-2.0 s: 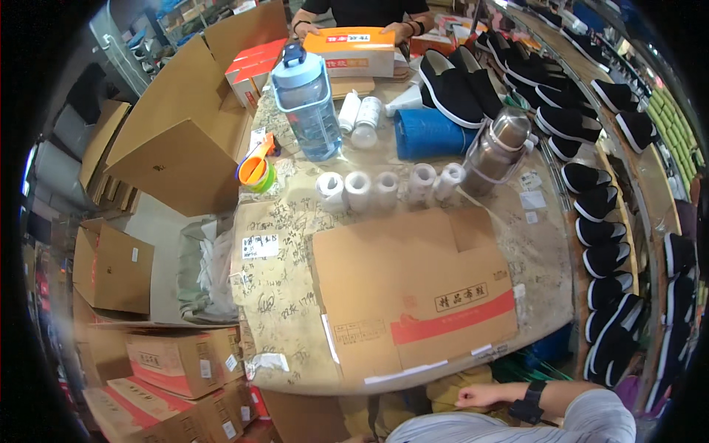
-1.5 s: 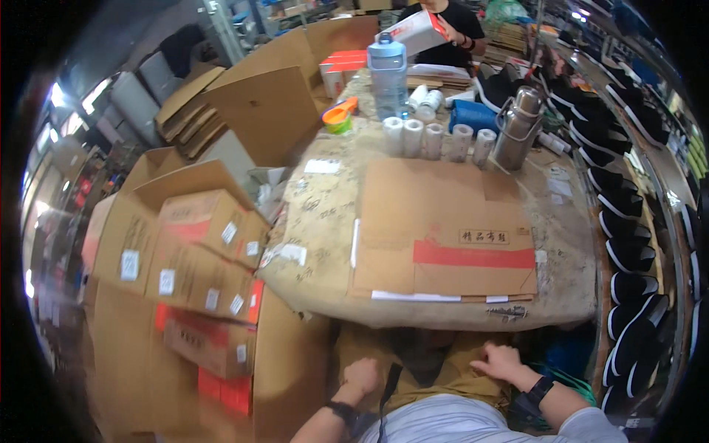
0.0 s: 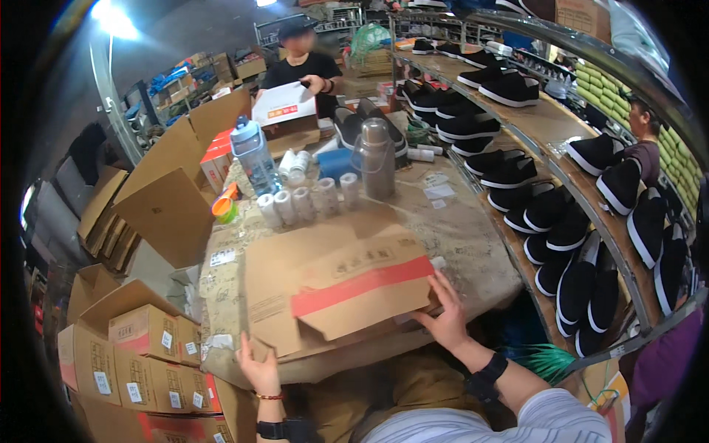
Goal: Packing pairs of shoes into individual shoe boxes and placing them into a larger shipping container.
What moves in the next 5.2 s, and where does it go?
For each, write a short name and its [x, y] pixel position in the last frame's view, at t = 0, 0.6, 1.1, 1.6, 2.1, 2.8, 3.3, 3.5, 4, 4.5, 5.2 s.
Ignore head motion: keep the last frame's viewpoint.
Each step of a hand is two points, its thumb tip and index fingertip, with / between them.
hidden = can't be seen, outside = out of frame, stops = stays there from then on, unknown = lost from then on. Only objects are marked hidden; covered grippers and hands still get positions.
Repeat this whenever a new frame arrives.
brown shoe box with red stripe: [338, 279] [307, 274] [335, 278] [334, 285] [349, 268] [326, 261] [335, 266] [335, 266] [344, 257] [356, 282] [359, 299]
black slip-on shoe: hidden hidden hidden hidden hidden [472, 263] [370, 252] [367, 289] [366, 296] hidden hidden
black slip-on shoe: hidden hidden hidden hidden hidden [513, 235] [458, 261] [433, 259] [353, 262] hidden hidden
left hand: [270, 352]/[241, 331] [232, 273]/[250, 264] [282, 296]/[261, 264] [280, 292]/[272, 272] [317, 292]/[304, 266] [330, 308]/[329, 306] [333, 299]/[329, 268] [343, 313]/[353, 302] [311, 286]/[267, 260] [329, 326]/[322, 282] [349, 341]/[350, 322]
right hand: [416, 308]/[430, 277] [359, 267]/[341, 248] [411, 194]/[409, 189] [374, 262]/[373, 220] [447, 228]/[449, 220] [517, 235]/[499, 235] [460, 263]/[438, 253] [434, 255]/[414, 248] [423, 220]/[427, 216] [414, 287]/[379, 245] [434, 277]/[413, 264]

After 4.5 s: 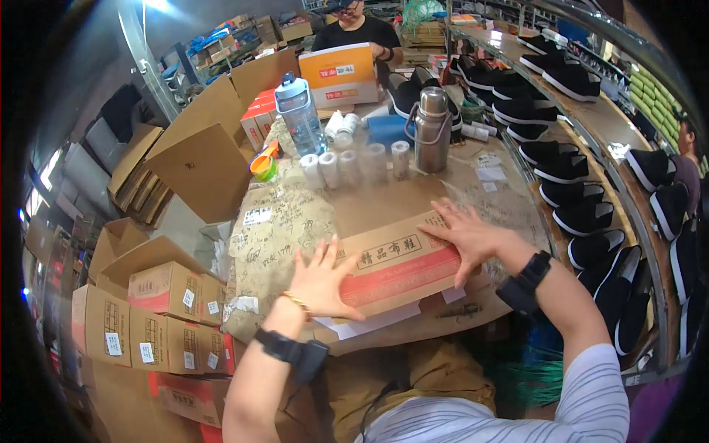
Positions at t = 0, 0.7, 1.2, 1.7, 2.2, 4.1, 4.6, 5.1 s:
brown shoe box with red stripe: [397, 260] [406, 274] [143, 255] [137, 274] [150, 274] stops
orange and white shoe box: [382, 318] [382, 318] [382, 318] [382, 318] [373, 268] [401, 263] [396, 251] [403, 223]
left hand: [361, 303]/[359, 255] [379, 320]/[386, 303] [168, 269]/[159, 281] [150, 270]/[142, 246] [325, 332]/[302, 309] [346, 264]/[336, 230] [357, 254]/[355, 231] [394, 287]/[398, 268]
right hand: [453, 272]/[424, 223] [476, 264]/[454, 247] [369, 255]/[362, 237] [385, 282]/[382, 275] [440, 261]/[445, 245] [431, 235]/[444, 208] [633, 235]/[633, 230] [660, 225]/[659, 227]

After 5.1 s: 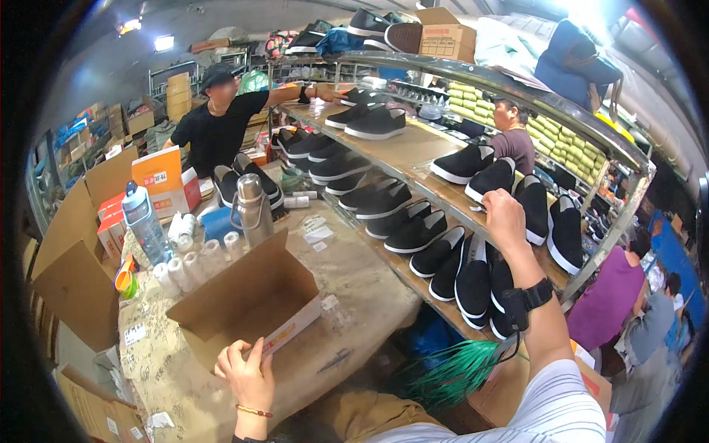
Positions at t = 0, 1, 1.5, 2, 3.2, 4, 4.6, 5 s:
orange and white shoe box: [249, 305] [231, 316] [231, 316] [231, 316] [231, 316] [231, 316] [257, 334] [259, 329]
small white paper label: [479, 207] [299, 344] [154, 339] hidden hidden hidden hidden hidden
black slip-on shoe: [462, 164] [462, 164] [462, 164] [462, 164] [291, 277] [270, 344] hidden hidden
black slip-on shoe: [492, 179] [492, 179] [492, 179] [492, 179] [358, 257] [242, 322] hidden hidden
left hand: [267, 362]/[261, 344] [307, 354]/[308, 351] [152, 352]/[152, 350] [153, 359]/[130, 348] [295, 311]/[275, 287] [250, 370]/[250, 364] [213, 378]/[206, 357] [258, 381]/[235, 329]
right hand: [485, 203]/[485, 204] [325, 350]/[313, 345] [331, 355]/[326, 357] [318, 355]/[306, 354] [361, 262]/[345, 256] [288, 293]/[284, 292] [306, 288]/[292, 266] [313, 331]/[269, 304]

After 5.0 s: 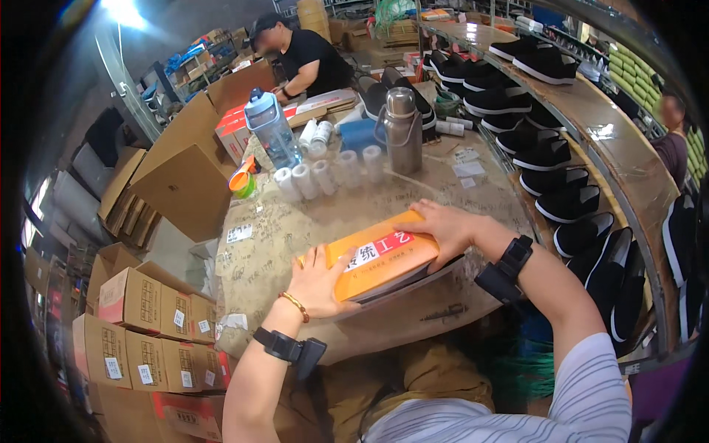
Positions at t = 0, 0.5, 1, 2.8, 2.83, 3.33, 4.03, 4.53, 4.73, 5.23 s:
orange and white shoe box: [379, 260] [389, 296] outside hidden hidden hidden hidden hidden hidden hidden
orange and white shoe box: hidden hidden hidden hidden hidden hidden [584, 424] [376, 309] [365, 280] [347, 276]
stack of flat white and red shoe boxes: hidden hidden hidden [609, 367] [609, 367] [605, 373] [604, 411] [376, 323] [366, 293] [364, 331]
left hand: [355, 309]/[351, 250] [349, 330]/[317, 298] unknown
right hand: [434, 274]/[397, 231] [480, 243]/[453, 242] [308, 345]/[286, 327] [551, 399]/[556, 390] [562, 396]/[567, 388] [625, 369]/[634, 350] unknown

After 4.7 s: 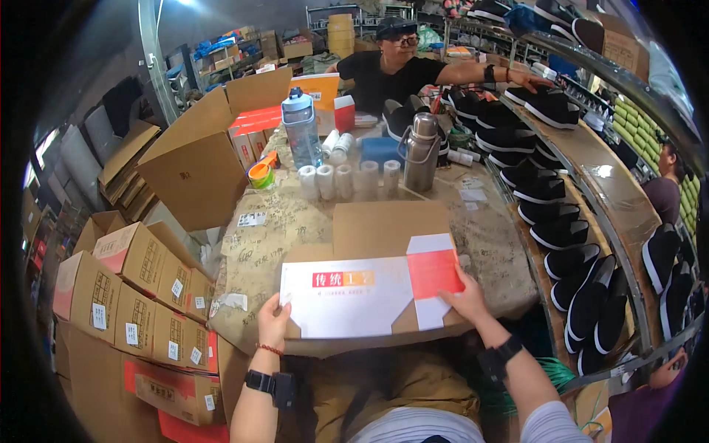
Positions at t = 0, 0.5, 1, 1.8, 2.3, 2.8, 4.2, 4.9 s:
black slip-on shoe: [660, 257] [660, 257] [660, 257] [660, 257] [660, 257] [652, 250] [378, 258] hidden
black slip-on shoe: [675, 301] [675, 301] [675, 301] [675, 301] [675, 301] [676, 296] [378, 216] hidden
orange and white shoe box: [371, 279] [361, 267] [385, 251] [394, 268] [383, 257] [384, 257] [376, 245] [381, 256]
stack of flat white and red shoe boxes: [371, 290] [377, 312] stops
left hand: [290, 304]/[287, 295] [296, 320]/[272, 280] [303, 239]/[305, 229] [341, 266]/[332, 235] [343, 255]/[335, 234] [369, 262]/[362, 239] [372, 285]/[380, 280] [307, 262]/[305, 247]
right hand: [440, 292]/[456, 263] [443, 298]/[453, 264] [489, 250]/[485, 213] [432, 256]/[433, 222] [477, 213]/[490, 201] [666, 241]/[671, 241] [408, 230]/[411, 219] [446, 215]/[450, 199]

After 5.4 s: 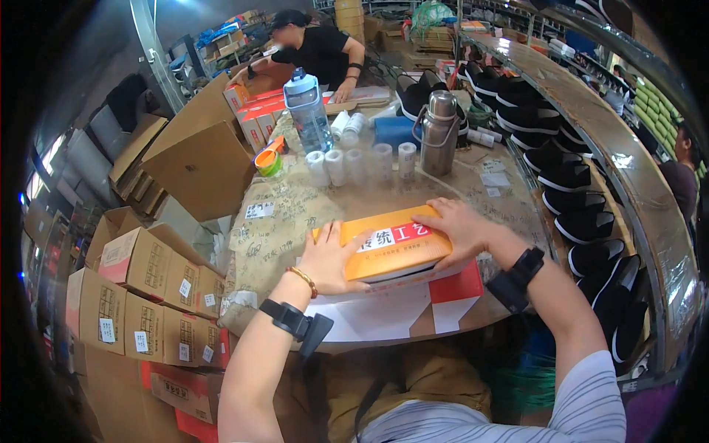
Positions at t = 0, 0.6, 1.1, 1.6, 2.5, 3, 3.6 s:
orange and white shoe box: [393, 249] [386, 248] [393, 265] [219, 361] [167, 405] hidden hidden
stack of flat white and red shoe boxes: [388, 312] [388, 312] [388, 312] [388, 312] [388, 312] [388, 312] [394, 271]
left hand: [364, 292]/[369, 235] [365, 300]/[377, 250] [371, 294]/[335, 251] [211, 442]/[158, 394] [184, 415]/[156, 403] [143, 408]/[137, 398] [286, 301]/[280, 293]
right hand: [438, 269]/[415, 217] [448, 270]/[410, 218] [458, 247]/[478, 208] [373, 336]/[348, 289] [302, 350]/[273, 308] [288, 353]/[262, 315] [436, 315]/[452, 278]

